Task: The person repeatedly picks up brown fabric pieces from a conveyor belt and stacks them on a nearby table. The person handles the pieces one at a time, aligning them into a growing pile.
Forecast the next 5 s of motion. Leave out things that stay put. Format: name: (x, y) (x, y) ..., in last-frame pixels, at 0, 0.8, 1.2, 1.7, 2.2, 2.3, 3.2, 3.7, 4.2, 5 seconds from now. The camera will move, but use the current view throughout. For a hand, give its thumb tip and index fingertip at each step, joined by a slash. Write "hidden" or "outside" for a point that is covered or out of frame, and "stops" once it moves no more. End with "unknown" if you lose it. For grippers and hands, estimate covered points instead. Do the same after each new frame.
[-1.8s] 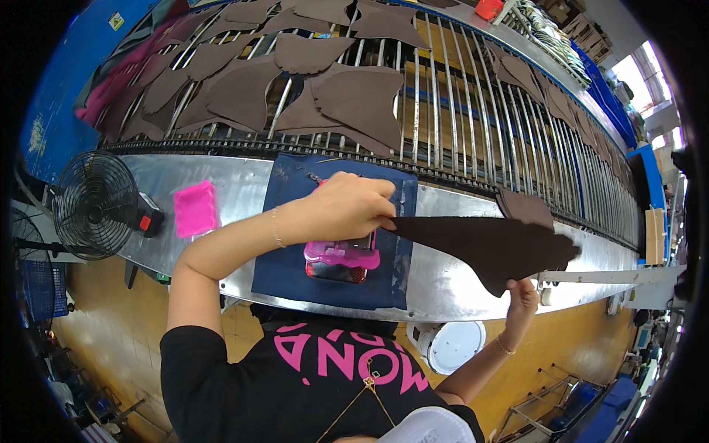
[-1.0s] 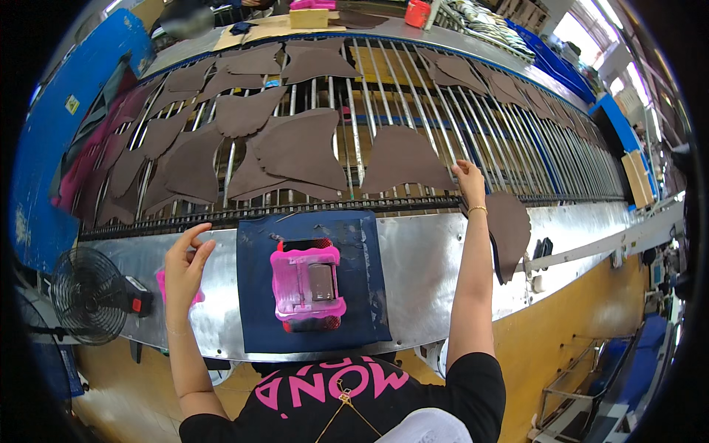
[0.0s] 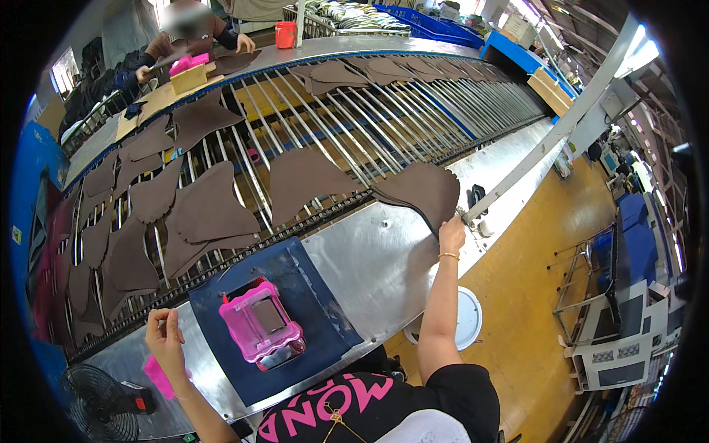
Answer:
brown fabric piece: (425, 192) (178, 248) (204, 324) (315, 287) (322, 188) (302, 162) (260, 187) stops
brown fabric piece: hidden (415, 191) (415, 191) (415, 191) (415, 191) (415, 191) (415, 191) (415, 191) (417, 191) (177, 240)
left hand: (171, 312)/(173, 316) (131, 337)/(130, 332) (156, 350)/(153, 347) (255, 307)/(250, 302) (226, 242)/(207, 216) (188, 254)/(167, 229) (161, 304)/(143, 285) (163, 305)/(145, 286) (168, 306)/(147, 287) (143, 309)/(143, 303)
right hand: (445, 219)/(452, 217) (261, 301)/(258, 291) (287, 296)/(270, 301) (396, 278)/(396, 268) (399, 178)/(401, 163) (363, 172)/(369, 157) (437, 211)/(447, 210) (436, 222)/(444, 224) (433, 222)/(445, 222) (274, 266)/(270, 243)

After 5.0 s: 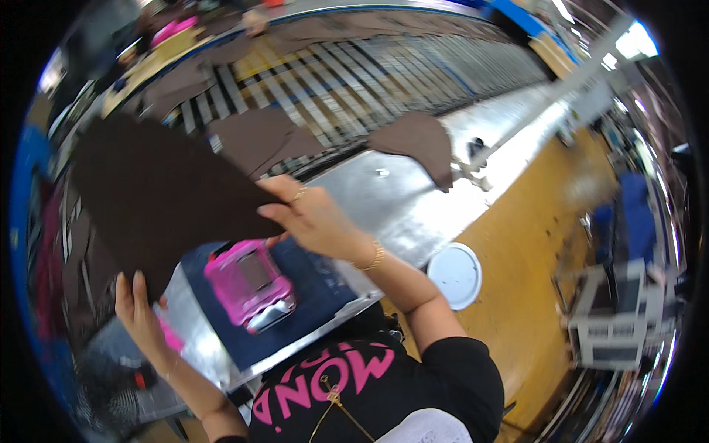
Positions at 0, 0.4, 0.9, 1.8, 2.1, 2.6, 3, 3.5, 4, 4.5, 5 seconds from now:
brown fabric piece: (161, 197) (145, 225) (229, 263) (325, 154) (278, 131) (240, 126) (236, 137) stops
brown fabric piece: (419, 141) (419, 141) (419, 141) (419, 141) (419, 141) (419, 141) (419, 141) (417, 143) (405, 62) (169, 198) (236, 247)
left hand: (131, 276)/(132, 270) (113, 323)/(110, 316) (177, 301)/(175, 297) (264, 183)/(267, 158) (247, 154)/(248, 141) (246, 149)/(239, 141) (248, 153)/(259, 158) (173, 195)/(182, 193) (175, 206)/(180, 191) (116, 296)/(117, 289) (171, 313)/(171, 315)
right hand: (261, 215)/(257, 190) (236, 268)/(232, 256) (312, 246)/(306, 242) (406, 120)/(391, 108) (414, 111)/(418, 88) (436, 166)/(437, 160) (441, 167)/(443, 164) (437, 169)/(455, 167) (440, 119)/(445, 118) (251, 248)/(244, 227) (304, 244)/(292, 241)

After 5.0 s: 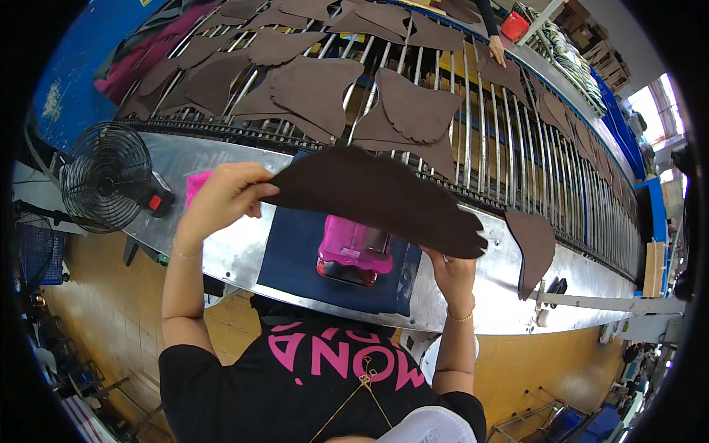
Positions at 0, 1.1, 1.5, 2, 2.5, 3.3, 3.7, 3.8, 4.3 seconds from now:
brown fabric piece: (377, 197) (461, 131) (415, 117) (411, 118) (402, 115) stops
brown fabric piece: (533, 244) (533, 244) (533, 244) (539, 242) (576, 197) (346, 164) (438, 251) (462, 266) (525, 241)
left hand: (271, 190)/(268, 190) (423, 95)/(423, 98) (387, 95)/(385, 98) (372, 99)/(363, 91) (407, 126)/(408, 104) (238, 169)/(239, 163) (343, 215)/(341, 209) (368, 228)/(366, 222) (471, 209)/(492, 186)
right hand: (426, 247)/(424, 237) (539, 272)/(550, 272) (522, 277)/(535, 282) (521, 271)/(533, 283) (561, 255)/(563, 253) (406, 234)/(405, 223) (464, 276)/(461, 268) (488, 288)/(485, 279) (586, 273)/(586, 263)

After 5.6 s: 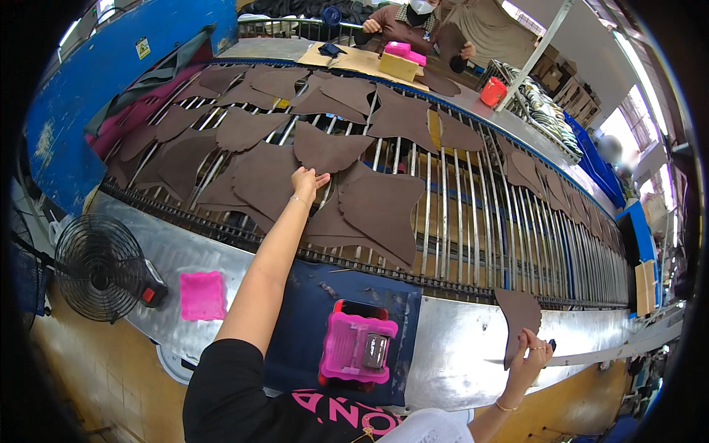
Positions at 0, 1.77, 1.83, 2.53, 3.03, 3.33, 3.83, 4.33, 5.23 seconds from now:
brown fabric piece: (329, 150) (309, 176) stops
brown fabric piece: (520, 317) (529, 317) (528, 315) (537, 262) (355, 256) (349, 281) (466, 352) (539, 303) (524, 255)
left hand: (312, 168)/(305, 167) (263, 307)/(283, 315) (259, 308)/(278, 316) (223, 309)/(276, 310) (224, 285)/(222, 268) (229, 295)/(229, 284) (360, 339)/(361, 334) (481, 300)/(494, 278) (518, 234)/(530, 208)
right hand: (525, 335)/(525, 332) (517, 343)/(528, 351) (517, 343)/(529, 350) (541, 334)/(552, 326) (385, 339)/(391, 329) (389, 343)/(388, 339) (464, 368)/(466, 363) (543, 358)/(541, 358) (570, 273)/(571, 262)

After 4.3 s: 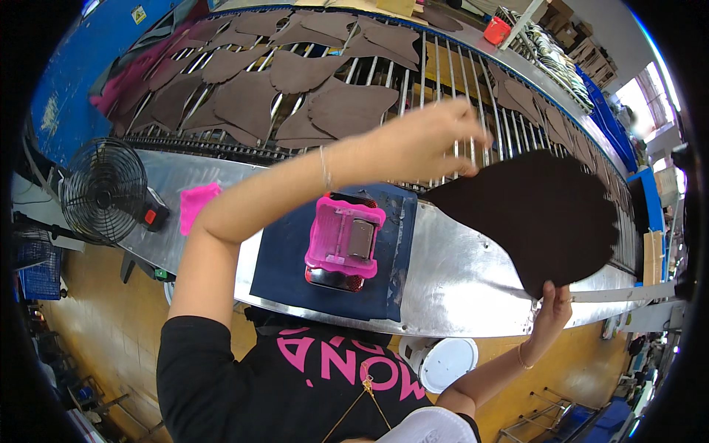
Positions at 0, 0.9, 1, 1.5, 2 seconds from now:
brown fabric piece: (543, 216) (519, 146) (521, 122) (449, 131) (428, 136)
left hand: (472, 176)/(484, 153) (503, 107)/(513, 84) (488, 90)/(501, 58) (225, 175)/(226, 159) (215, 241)/(214, 229)
right hand: (549, 282)/(547, 283) (574, 182)/(574, 172) (558, 186)/(561, 177) (432, 160)/(443, 156) (413, 153)/(409, 152)

